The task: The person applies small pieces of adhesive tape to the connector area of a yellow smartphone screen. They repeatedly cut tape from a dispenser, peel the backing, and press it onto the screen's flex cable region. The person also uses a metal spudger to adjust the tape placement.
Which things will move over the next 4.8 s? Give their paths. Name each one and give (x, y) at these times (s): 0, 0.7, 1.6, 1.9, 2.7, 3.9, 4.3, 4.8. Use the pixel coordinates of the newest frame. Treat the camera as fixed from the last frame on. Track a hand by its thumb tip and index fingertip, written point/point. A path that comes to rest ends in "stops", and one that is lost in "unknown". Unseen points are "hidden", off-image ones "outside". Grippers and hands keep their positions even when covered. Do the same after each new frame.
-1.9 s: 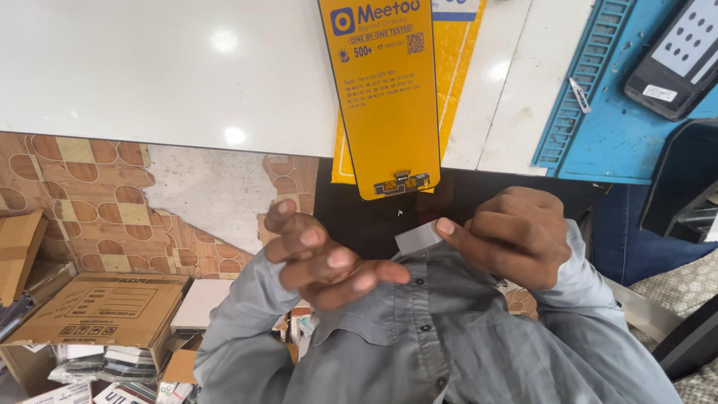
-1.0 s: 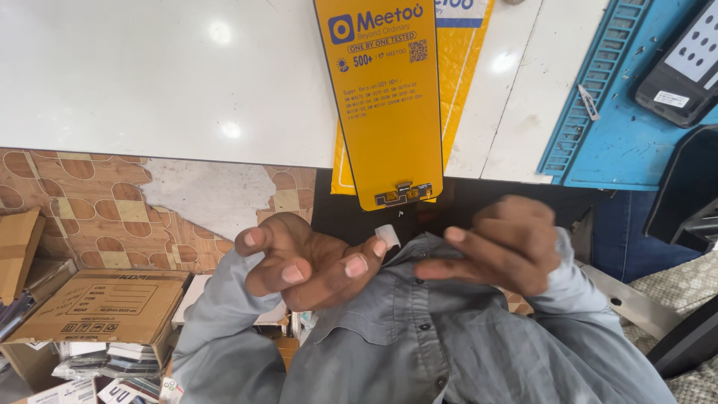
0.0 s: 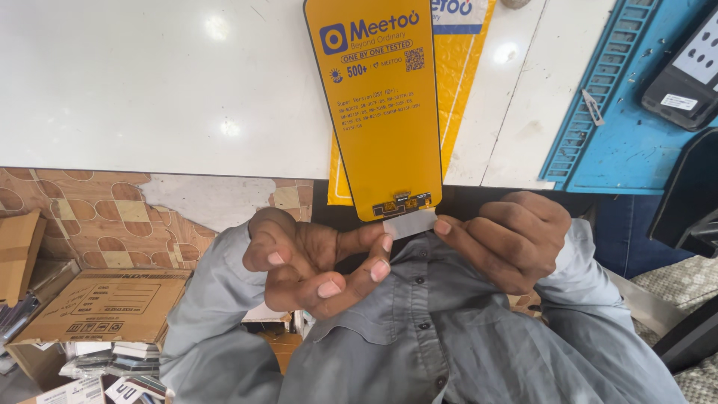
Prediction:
left hand: (366, 221)/(381, 237) (369, 224)/(376, 248) (382, 244)/(379, 245) (379, 247)/(375, 240) (378, 244)/(375, 241) (371, 256)/(372, 241) (377, 245)/(369, 227) (383, 241)/(389, 230)
right hand: (440, 219)/(442, 219) (438, 218)/(439, 216) (436, 221)/(438, 223) (433, 223)/(436, 227) (434, 222)/(435, 229) (435, 221)/(432, 222) (416, 217)/(444, 207) (417, 208)/(444, 197)

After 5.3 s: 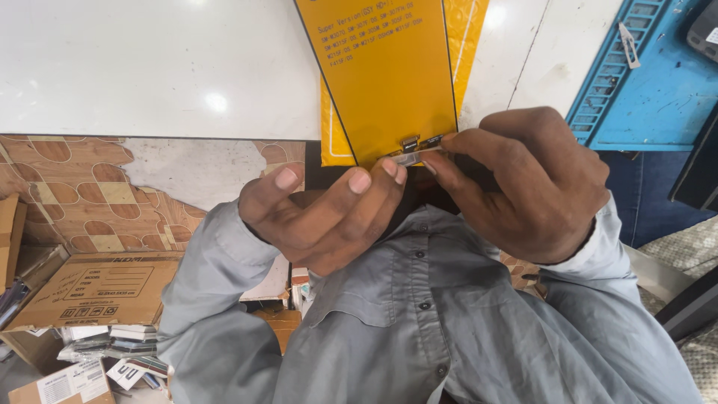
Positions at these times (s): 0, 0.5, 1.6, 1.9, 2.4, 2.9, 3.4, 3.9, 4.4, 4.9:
translucent adhesive tape strip: (412, 157) (412, 153) (412, 156) (418, 157) (413, 174) (423, 188) (421, 183) (424, 175) (411, 188) (409, 200)
yellow smartphone screen: (379, 45) (368, 54) (368, 51) (370, 48) (367, 46) (363, 53) stops
left hand: (386, 189)/(394, 165) (367, 195)/(388, 172) (380, 174)/(382, 141) (381, 171)/(378, 140) (370, 155)/(375, 136) (372, 210)/(387, 188) (390, 193)/(392, 198) (388, 196)/(390, 197) (372, 193)/(383, 196) (380, 208)/(377, 209)
right hand: (427, 151)/(459, 133) (457, 138)/(508, 100) (436, 152)/(452, 141) (442, 159)/(448, 157) (448, 187)/(433, 185) (447, 192)/(451, 201) (447, 185)/(461, 197) (453, 176)/(464, 184) (452, 197)/(474, 177) (441, 200)/(439, 204)

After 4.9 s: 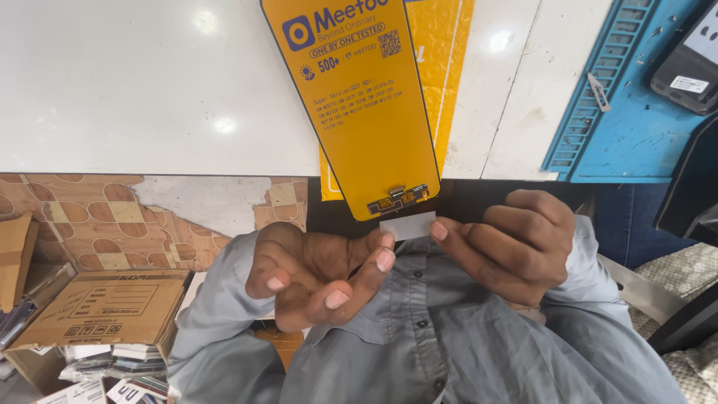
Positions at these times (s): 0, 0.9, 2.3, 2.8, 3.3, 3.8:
yellow smartphone screen: (356, 103) (356, 103) (356, 103) (356, 103) (356, 115) (370, 140)
left hand: (379, 234)/(376, 235) (373, 235)/(372, 235) (372, 234)/(367, 244) (371, 231)/(366, 238) (373, 251)/(358, 210) (393, 244)/(389, 241)
right hand: (440, 226)/(437, 231) (440, 221)/(435, 220) (437, 222)/(433, 217) (426, 214)/(429, 208) (421, 213)/(433, 192) (431, 212)/(448, 191)

